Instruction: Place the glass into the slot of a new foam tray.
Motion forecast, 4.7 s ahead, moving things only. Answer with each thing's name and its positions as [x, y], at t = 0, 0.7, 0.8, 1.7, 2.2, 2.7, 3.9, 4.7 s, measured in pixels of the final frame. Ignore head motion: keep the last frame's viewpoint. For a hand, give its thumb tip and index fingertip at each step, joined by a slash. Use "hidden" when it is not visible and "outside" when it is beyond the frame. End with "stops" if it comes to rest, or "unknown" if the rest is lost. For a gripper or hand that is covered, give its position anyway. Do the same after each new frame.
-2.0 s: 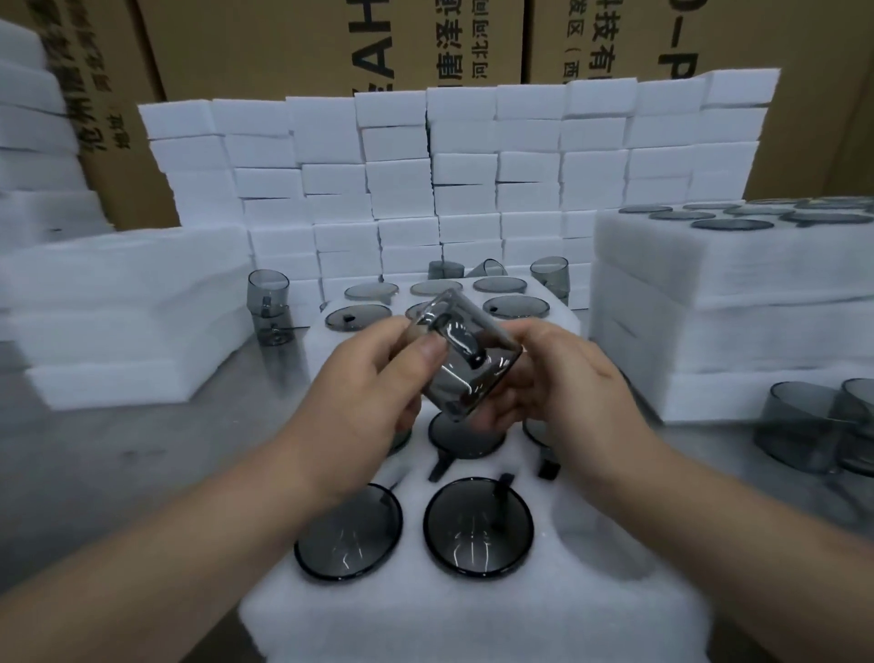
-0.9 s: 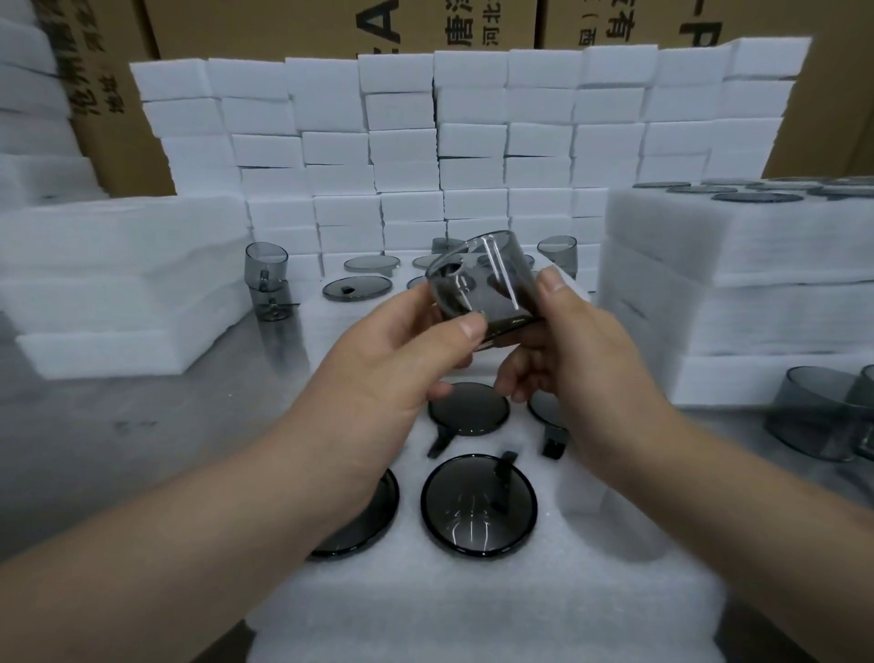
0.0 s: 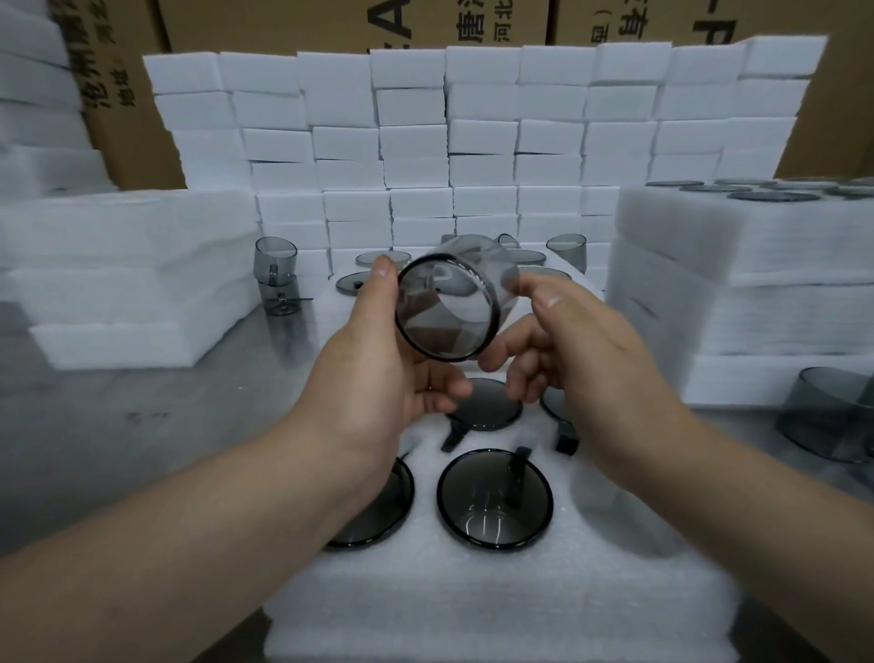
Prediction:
smoky glass mug: [455, 299] [454, 284] [457, 280] [495, 279] [528, 293] [532, 295] [383, 257] [553, 363]
left hand: [392, 254]/[487, 297] [421, 259]/[454, 285] [446, 260]/[452, 279] [480, 345]/[495, 222] [478, 321]/[459, 254] [551, 362]/[501, 239] [340, 259]/[428, 323] [611, 454]/[567, 305]
right hand: [527, 288]/[484, 289] [513, 302]/[494, 274] [512, 303]/[495, 273] [496, 314]/[483, 260] [556, 258]/[495, 291] [571, 242]/[489, 289] [558, 262]/[481, 316] [608, 244]/[526, 286]

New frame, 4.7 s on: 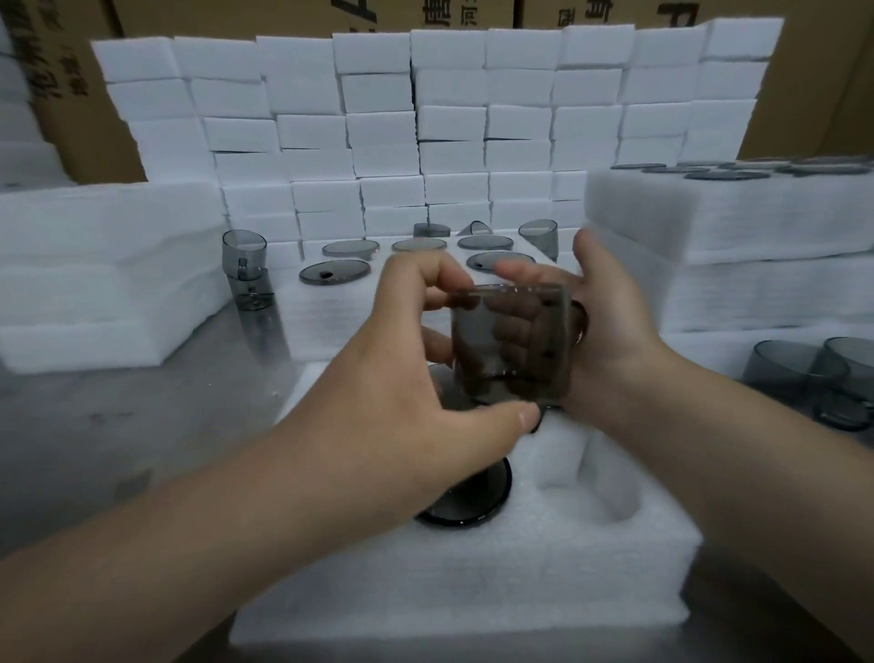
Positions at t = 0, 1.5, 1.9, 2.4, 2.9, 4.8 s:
smoky glass mug: [511, 343] [617, 426] [628, 443] [620, 456] [625, 464] [622, 488]
left hand: [555, 426]/[510, 282] [675, 484]/[593, 429] [649, 473]/[608, 409] [630, 504]/[582, 414] [642, 495]/[643, 408] [651, 561]/[665, 447]
right hand: [568, 226]/[488, 270] [488, 228]/[472, 259] [474, 254]/[467, 279] [457, 282]/[454, 307] [435, 317]/[435, 338] [438, 348]/[448, 373]

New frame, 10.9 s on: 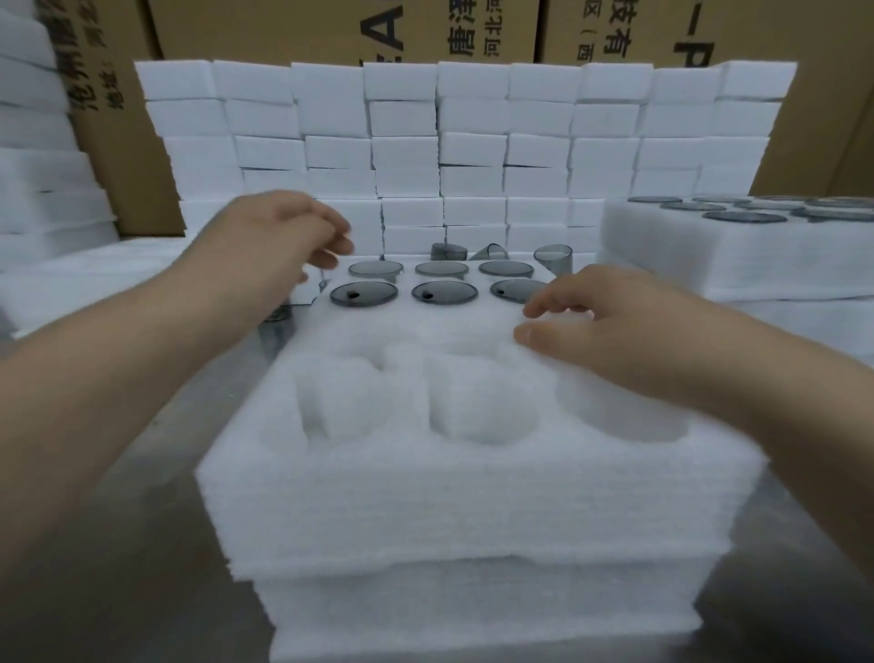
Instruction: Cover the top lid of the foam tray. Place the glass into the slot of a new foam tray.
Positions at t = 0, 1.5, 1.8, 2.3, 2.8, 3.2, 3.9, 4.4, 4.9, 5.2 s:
smoky glass mug: hidden [317, 276] [333, 164] [484, 258] [476, 254] [475, 270] [493, 281] [440, 228] [367, 278] [368, 295]
left hand: [329, 229]/[351, 239] [315, 278]/[310, 271] [328, 154]/[316, 147] [458, 272]/[493, 211] [463, 285]/[494, 208] [477, 308]/[498, 219] [506, 227]/[514, 169] [461, 232]/[458, 159] [399, 277]/[418, 192] [436, 257]/[410, 226]
right hand: [504, 321]/[502, 309] [513, 320]/[501, 304] [507, 317]/[507, 297] [552, 246]/[535, 239] [511, 268]/[485, 247] [488, 305]/[477, 244] [472, 349]/[458, 255] [473, 389]/[469, 180] [467, 399]/[419, 307] [464, 396]/[418, 315]

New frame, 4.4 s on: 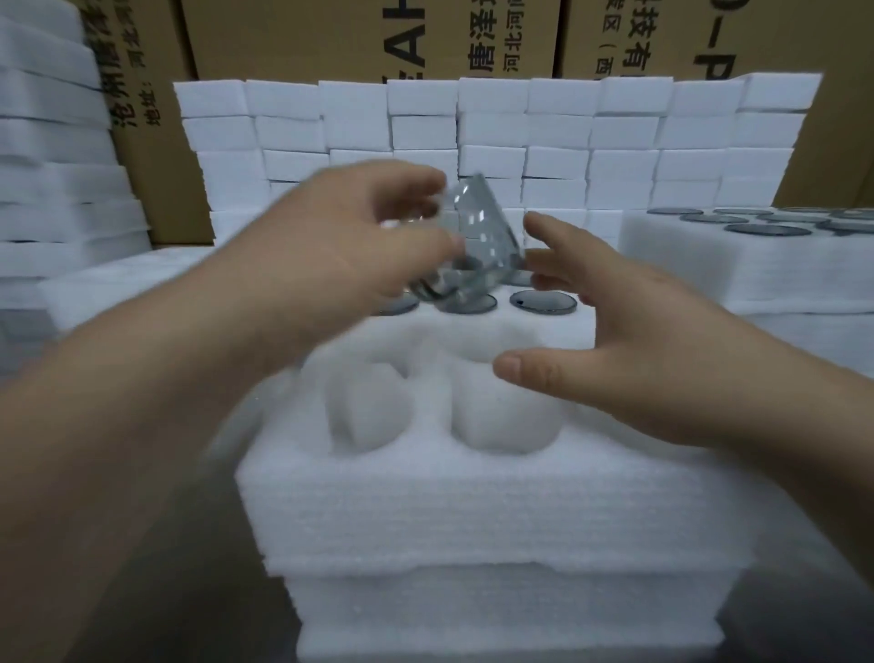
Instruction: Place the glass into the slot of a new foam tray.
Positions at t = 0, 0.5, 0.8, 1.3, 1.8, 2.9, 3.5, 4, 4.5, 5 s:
smoky glass mug: [464, 242] [393, 288] [392, 305] [395, 328] [403, 336] [376, 348] stops
smoky glass mug: hidden hidden hidden hidden hidden hidden hidden [362, 158] [486, 261] [493, 271]
left hand: [486, 246]/[482, 176] [425, 288]/[444, 208] [460, 269]/[434, 239] [458, 295]/[392, 274] [447, 340]/[388, 351] [304, 297]/[309, 268] unknown
right hand: [498, 397]/[493, 196] [491, 406]/[442, 317] [489, 403]/[441, 324] stops

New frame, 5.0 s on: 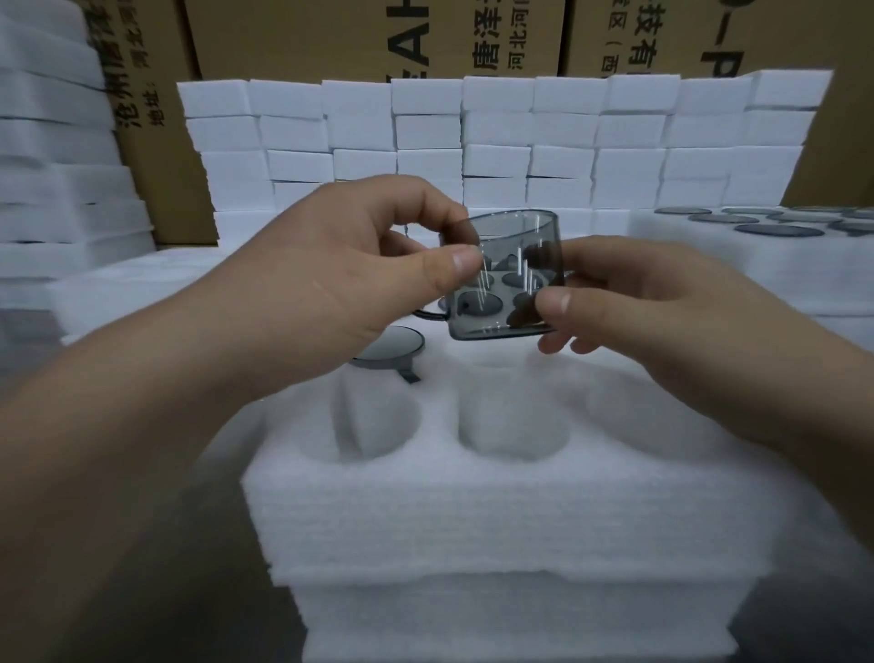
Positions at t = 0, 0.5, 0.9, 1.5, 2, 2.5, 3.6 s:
smoky glass mug: [503, 275] [502, 259] [513, 265] [465, 243] [509, 245] [558, 241] [497, 318]
left hand: [509, 264]/[512, 248] [479, 234]/[499, 209] [501, 287]/[516, 268] [485, 222]/[465, 227] [345, 312]/[525, 194] [459, 222]/[514, 114] [472, 296]/[505, 252]
right hand: [531, 305]/[489, 291] [542, 276]/[489, 254] [543, 257]/[537, 253] [558, 281]/[551, 235] [514, 366]/[505, 193] [573, 270]/[518, 262] [533, 334]/[484, 307]

